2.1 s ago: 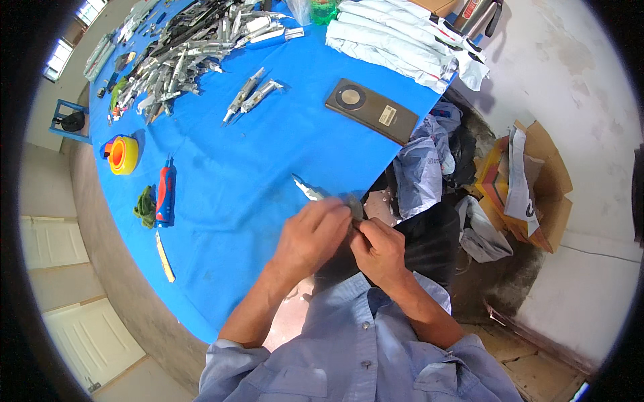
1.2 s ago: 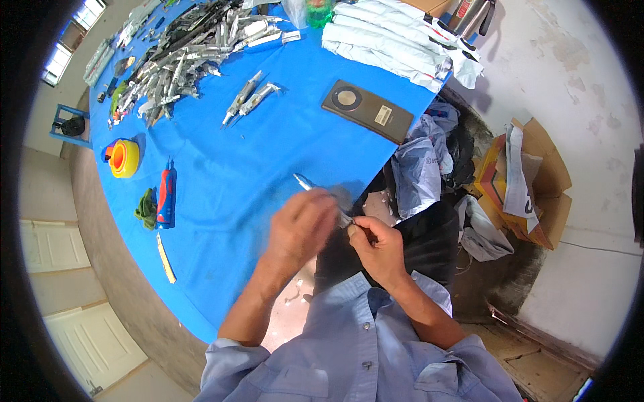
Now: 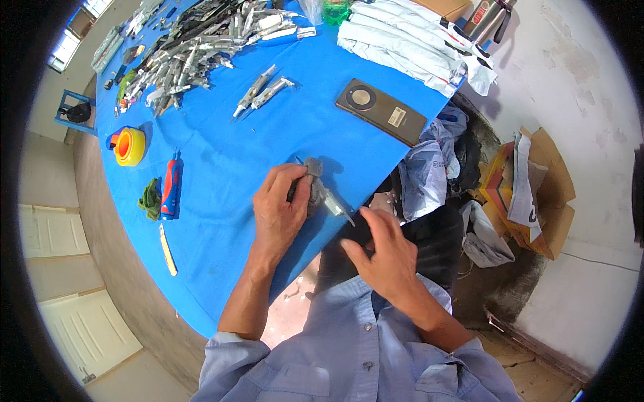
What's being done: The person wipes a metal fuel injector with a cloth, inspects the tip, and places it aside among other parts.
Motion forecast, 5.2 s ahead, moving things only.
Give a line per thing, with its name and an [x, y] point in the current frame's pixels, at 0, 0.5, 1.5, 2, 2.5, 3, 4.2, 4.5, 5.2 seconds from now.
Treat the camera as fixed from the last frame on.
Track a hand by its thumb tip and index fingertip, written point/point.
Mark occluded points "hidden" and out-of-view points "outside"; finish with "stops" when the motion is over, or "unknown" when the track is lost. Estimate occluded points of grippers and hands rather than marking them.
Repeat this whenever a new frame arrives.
grey wiping cloth: [314, 181] [314, 180] [311, 182] [310, 183] [295, 179] [293, 177] [252, 169] [272, 171] [286, 179]
white plastic mailer bag: [523, 187] [523, 187] [523, 187] [523, 187] [523, 187] [523, 187] [546, 170] [522, 167] [524, 169]
left hand: [305, 178]/[302, 170] [306, 178]/[303, 170] [301, 175]/[300, 170] [298, 175]/[297, 170] [284, 171]/[283, 166] [294, 172]/[282, 170] [258, 167]/[242, 166] [281, 168]/[261, 163] [272, 170]/[270, 168]
right hand: [350, 241]/[363, 218] [316, 374]/[305, 371] [302, 353]/[298, 350] [315, 322]/[308, 315] [423, 241]/[417, 237] [512, 225]/[528, 213] [548, 203]/[553, 189] [508, 197]/[518, 188] [429, 214]/[434, 200]

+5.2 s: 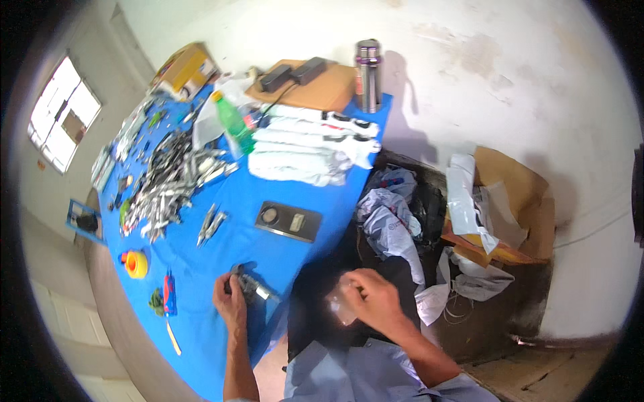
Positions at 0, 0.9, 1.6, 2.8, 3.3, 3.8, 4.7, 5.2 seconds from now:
metal fuel injector: [258, 289] [265, 290] [263, 277] [269, 281] [273, 289] [275, 289] [270, 284] [269, 289]
grey wiping cloth: [243, 282] [263, 274] [285, 285] [278, 280] [258, 277] [269, 277] [281, 283] [253, 276]
left hand: [231, 277]/[232, 276] [262, 278]/[257, 272] [285, 294]/[278, 287] [277, 288]/[270, 282] [257, 278]/[251, 273] [269, 284]/[263, 277] [280, 293]/[274, 286] [251, 275]/[246, 270]
right hand: [347, 288]/[351, 276] [292, 298]/[294, 294] [303, 292]/[304, 291] [302, 299]/[301, 297] [302, 303]/[299, 300] [304, 302]/[300, 299] [298, 306]/[299, 303] [301, 308]/[300, 306]

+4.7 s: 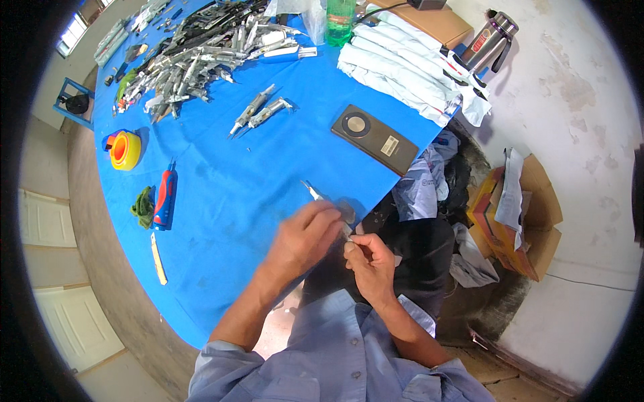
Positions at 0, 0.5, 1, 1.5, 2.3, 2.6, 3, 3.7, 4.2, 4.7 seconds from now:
metal fuel injector: [331, 213] [332, 219] [326, 208] [336, 220] [337, 223] [336, 223] [338, 229] [322, 225] [316, 231] [318, 244]
grey wiping cloth: [345, 214] [305, 196] [352, 221] [312, 199] [323, 204] [307, 199] [327, 215] [292, 208] [277, 210] [277, 219]
left hand: [338, 226]/[336, 216] [300, 193]/[297, 186] [343, 231]/[343, 221] [304, 193]/[301, 187] [315, 204]/[313, 197] [302, 192]/[299, 186] [318, 209]/[318, 203] [286, 198]/[283, 195] [274, 203]/[271, 200] [269, 211]/[267, 209]
right hand: [347, 246]/[347, 241] [352, 249]/[350, 247] [357, 243]/[355, 246] [359, 242]/[356, 246] [359, 242]/[357, 245] [361, 243]/[359, 248] [357, 243]/[355, 249] [342, 245]/[339, 250] [340, 255]/[339, 251] [343, 261]/[346, 258]

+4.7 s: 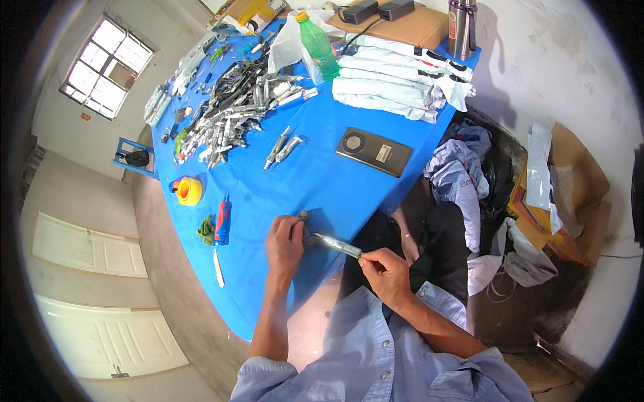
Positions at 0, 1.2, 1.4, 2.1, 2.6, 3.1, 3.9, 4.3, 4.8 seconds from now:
metal fuel injector: [339, 245] [336, 254] [339, 254] [336, 258] [338, 259] [336, 258] [334, 261] stops
grey wiping cloth: [306, 228] [310, 241] [312, 242] [313, 244] [320, 249] [311, 245] [314, 247] [315, 245] [320, 249]
left hand: [299, 223]/[297, 221] [306, 237]/[304, 234] [306, 237]/[305, 234] [307, 240]/[307, 237] [314, 249]/[312, 245] [303, 242]/[302, 240] [308, 248]/[306, 244] [309, 242]/[308, 240] [315, 250]/[313, 246]
right hand: [362, 260]/[364, 257] [359, 269]/[357, 266] [358, 268]/[359, 255] [353, 272]/[353, 261] [354, 274]/[355, 263] [355, 275]/[355, 263] [357, 277]/[352, 268] [354, 279]/[349, 271] [354, 280]/[347, 273]

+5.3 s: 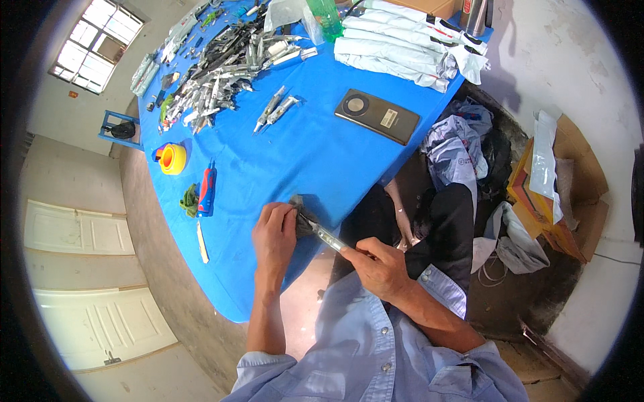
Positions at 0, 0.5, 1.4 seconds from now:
metal fuel injector: [326, 236] [327, 237] [347, 226]
right hand: [351, 258]/[343, 249] [349, 257]/[346, 247] [370, 239]/[365, 240]

